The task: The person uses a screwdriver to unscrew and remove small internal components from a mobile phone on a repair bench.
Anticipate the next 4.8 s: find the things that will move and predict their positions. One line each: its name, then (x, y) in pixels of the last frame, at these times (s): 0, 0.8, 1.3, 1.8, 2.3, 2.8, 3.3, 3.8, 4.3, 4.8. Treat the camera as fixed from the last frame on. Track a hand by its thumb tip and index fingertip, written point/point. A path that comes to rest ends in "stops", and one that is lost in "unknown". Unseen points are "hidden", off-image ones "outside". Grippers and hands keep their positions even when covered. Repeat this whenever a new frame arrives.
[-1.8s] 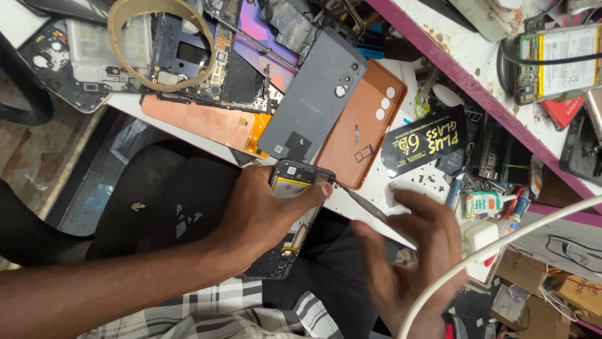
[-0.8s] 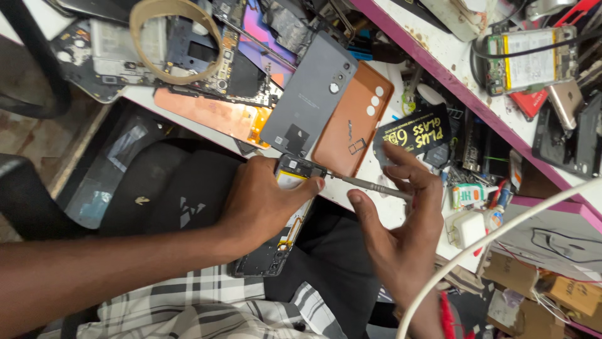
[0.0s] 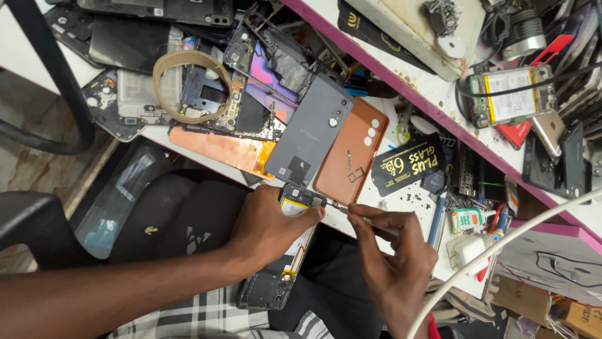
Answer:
opened phone with exposed battery: (283, 248) (284, 241) (286, 238) (293, 239) (291, 235) (294, 239) (300, 240) (301, 240) (297, 236) (295, 235)
silver precision screwdriver: (373, 222) (386, 204) (365, 194) (412, 190) (376, 208) (393, 206) stops
left hand: (321, 210)/(309, 198) (325, 211)/(316, 182) (323, 210)/(316, 184) (327, 203)/(324, 190) (320, 197)/(317, 201) (323, 200)/(321, 202) (332, 207)/(330, 204) (334, 208)/(330, 206) (337, 216)/(327, 196) (332, 212)/(325, 199)
right hand: (357, 219)/(374, 221) (378, 199)/(388, 196) (366, 194)/(372, 188) (415, 182)/(426, 176) (373, 201)/(381, 192) (402, 193)/(407, 181) (402, 192)/(403, 181) (403, 191)/(403, 182) (401, 195)/(407, 185) (400, 196)/(408, 192)

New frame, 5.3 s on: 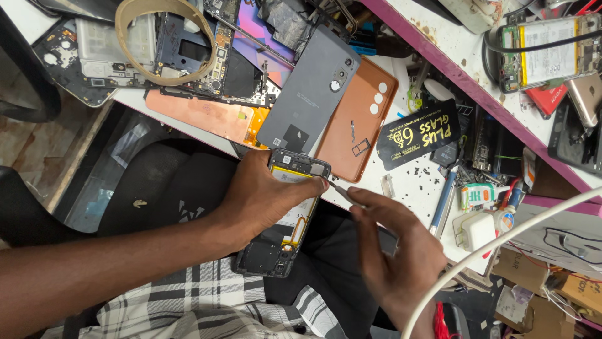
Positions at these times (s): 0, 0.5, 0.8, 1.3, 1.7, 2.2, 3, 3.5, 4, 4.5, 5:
opened phone with exposed battery: (283, 214) (284, 213) (284, 212) (283, 219) (282, 218) (280, 223) (280, 221) (278, 224) (272, 229) (270, 230) (274, 233)
silver precision screwdriver: (365, 206) (366, 205) (367, 210) (379, 206) (379, 208) (380, 211) (372, 201) (378, 197) (364, 211) (366, 210) (402, 170)
left hand: (323, 185)/(317, 169) (324, 185)/(317, 171) (322, 185)/(316, 173) (320, 186)/(311, 170) (317, 187)/(308, 169) (317, 191)/(310, 172) (315, 188)/(306, 175) (317, 189)/(309, 171) (314, 194)/(303, 182) (315, 195)/(304, 182) (320, 201)/(308, 178)
right hand: (359, 209)/(375, 211) (368, 208)/(390, 210) (360, 207)/(379, 207) (365, 197)/(380, 193) (367, 205)/(382, 201) (361, 201)/(386, 202) (363, 208)/(372, 210) (370, 192)/(386, 195) (352, 209)/(366, 212) (353, 204)/(377, 206) (386, 163)/(386, 162)

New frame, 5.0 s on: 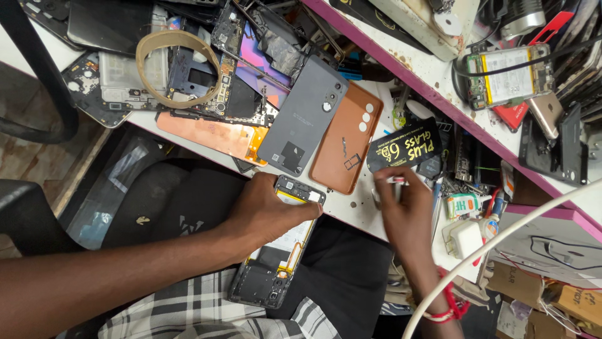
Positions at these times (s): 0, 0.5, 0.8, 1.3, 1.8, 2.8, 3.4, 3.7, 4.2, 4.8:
opened phone with exposed battery: (277, 242) (278, 242) (283, 241) (298, 229) (297, 232) (295, 234) (307, 231) (312, 232) (311, 233) (292, 230)
silver precision screwdriver: (391, 182) (387, 195) (390, 193) (358, 221) (364, 218) (368, 268) (371, 248) (372, 241) (373, 245) (384, 210)
left hand: (318, 211)/(306, 190) (316, 212)/(309, 193) (314, 197)/(313, 192) (309, 165)/(321, 188) (316, 165)/(330, 186) (312, 156)/(325, 177) (320, 159)/(328, 185) (309, 152)/(316, 174) (313, 158)/(326, 163) (327, 192)/(321, 188)
right hand: (377, 175)/(376, 174) (368, 182)/(372, 189) (373, 175)/(378, 188) (329, 217)/(338, 224) (336, 212)/(337, 215) (329, 220)/(313, 220) (329, 226)/(327, 231) (337, 229)/(333, 231) (337, 230)/(330, 225) (370, 206)/(359, 214)

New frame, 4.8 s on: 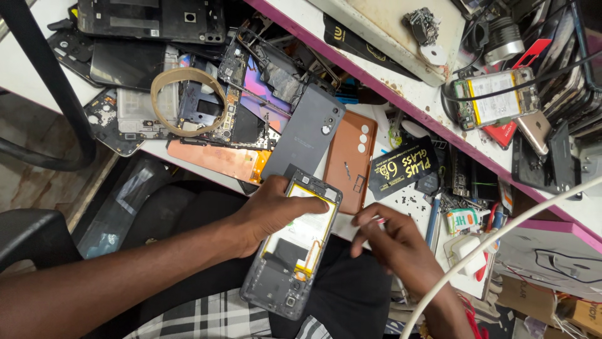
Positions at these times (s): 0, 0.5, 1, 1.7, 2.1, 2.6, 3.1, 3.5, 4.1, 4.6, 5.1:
opened phone with exposed battery: (293, 245) (288, 232) (284, 220) (284, 276) (286, 276) (288, 273) (297, 294) (294, 295) (293, 254) (303, 252) (289, 284)
silver precision screwdriver: (378, 223) (389, 207) (435, 207) hidden hidden hidden hidden hidden hidden (401, 247) (358, 271)
brown phone case: (350, 161) (353, 163) (389, 164) (371, 154) (366, 146) (351, 156) (346, 159) stops
SIM card tray: (359, 184) (359, 184) (403, 183) (382, 176) (355, 176) (328, 193) (327, 190) (336, 191) (340, 188) (361, 222) (336, 244)
left hand: (324, 208)/(318, 204) (322, 197)/(314, 167) (317, 184)/(314, 172) (325, 250)/(330, 207) (325, 251)/(326, 201) (327, 240)/(328, 212) (329, 270)/(335, 284) (319, 215)/(335, 284) (322, 182)/(329, 240) (332, 202)/(322, 251) (333, 233)/(320, 274)
right hand: (365, 220)/(355, 228) (370, 198)/(370, 210) (413, 199)/(411, 206) (383, 194)/(390, 201) (375, 193)/(383, 200) (360, 196)/(363, 207) (332, 194)/(334, 185) (340, 186)/(344, 190) (343, 195)/(345, 189) (369, 227)/(378, 210) (316, 268)/(322, 254)

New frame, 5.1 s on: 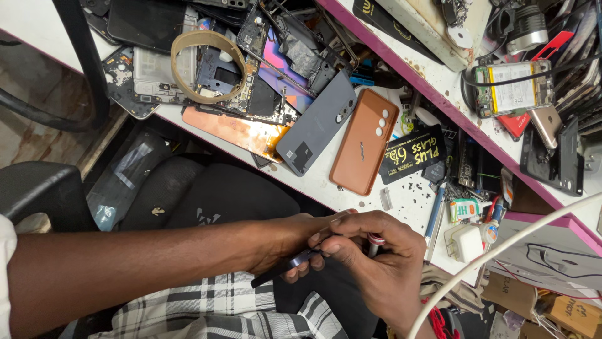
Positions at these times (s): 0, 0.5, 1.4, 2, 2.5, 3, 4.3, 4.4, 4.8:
opened phone with exposed battery: (297, 259) (299, 257) (302, 253) (306, 247) (307, 248) (306, 249) (306, 252) stops
silver precision screwdriver: (373, 249) (374, 250) (373, 252) (380, 261) (383, 301) (407, 250) (370, 255) hidden hidden
SIM card tray: (351, 221) (322, 242) (335, 239) (347, 250) (385, 268) (379, 283) (322, 244) stops
left hand: (345, 212)/(330, 252) (341, 214)/(315, 247) (342, 211)/(320, 244) (343, 204)/(324, 251) (345, 204)/(318, 246) (343, 204)/(318, 247) (343, 206)/(322, 249) (342, 206)/(321, 248) (341, 207)/(316, 251)
right hand: (331, 243)/(337, 229) (338, 233)/(339, 218) (358, 223)/(337, 214) (365, 241)/(351, 231) (395, 270)/(404, 261) (399, 265)/(412, 274) (332, 241)/(335, 231) (331, 241)/(335, 230) (328, 244)/(333, 237)

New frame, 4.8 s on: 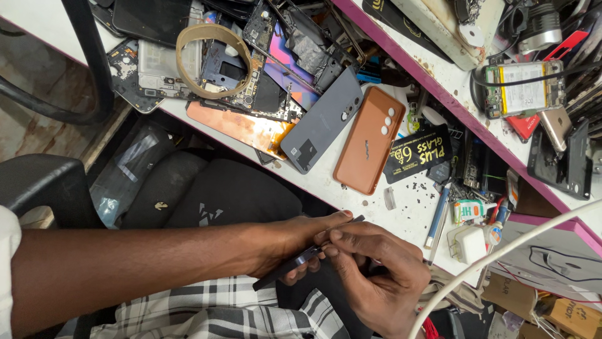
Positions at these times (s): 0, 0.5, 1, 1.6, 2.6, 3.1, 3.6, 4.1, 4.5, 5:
opened phone with exposed battery: (308, 254) (306, 253) (303, 251) (298, 248) (296, 263) (330, 257) (338, 207) (332, 216) (314, 254) (306, 249)
silver precision screwdriver: hidden hidden hidden hidden hidden (397, 242) (392, 221) (416, 218) (429, 195) (390, 188)
left hand: (345, 208)/(319, 252) (345, 208)/(316, 250) (336, 213)/(342, 245) (338, 209)/(310, 245) (345, 227)/(326, 260) (345, 261)/(331, 315) (351, 151)/(383, 186) (324, 140)/(375, 183) (334, 181)/(343, 263) (342, 186)/(339, 251)
right hand: (332, 246)/(338, 238) (330, 245)/(335, 241) (314, 256)/(325, 235) (306, 249)/(315, 241) (296, 272)/(304, 242) (356, 246)/(356, 241) (367, 202)/(359, 214) (463, 173)/(436, 188) (443, 173)/(435, 171) (375, 183)/(378, 193)

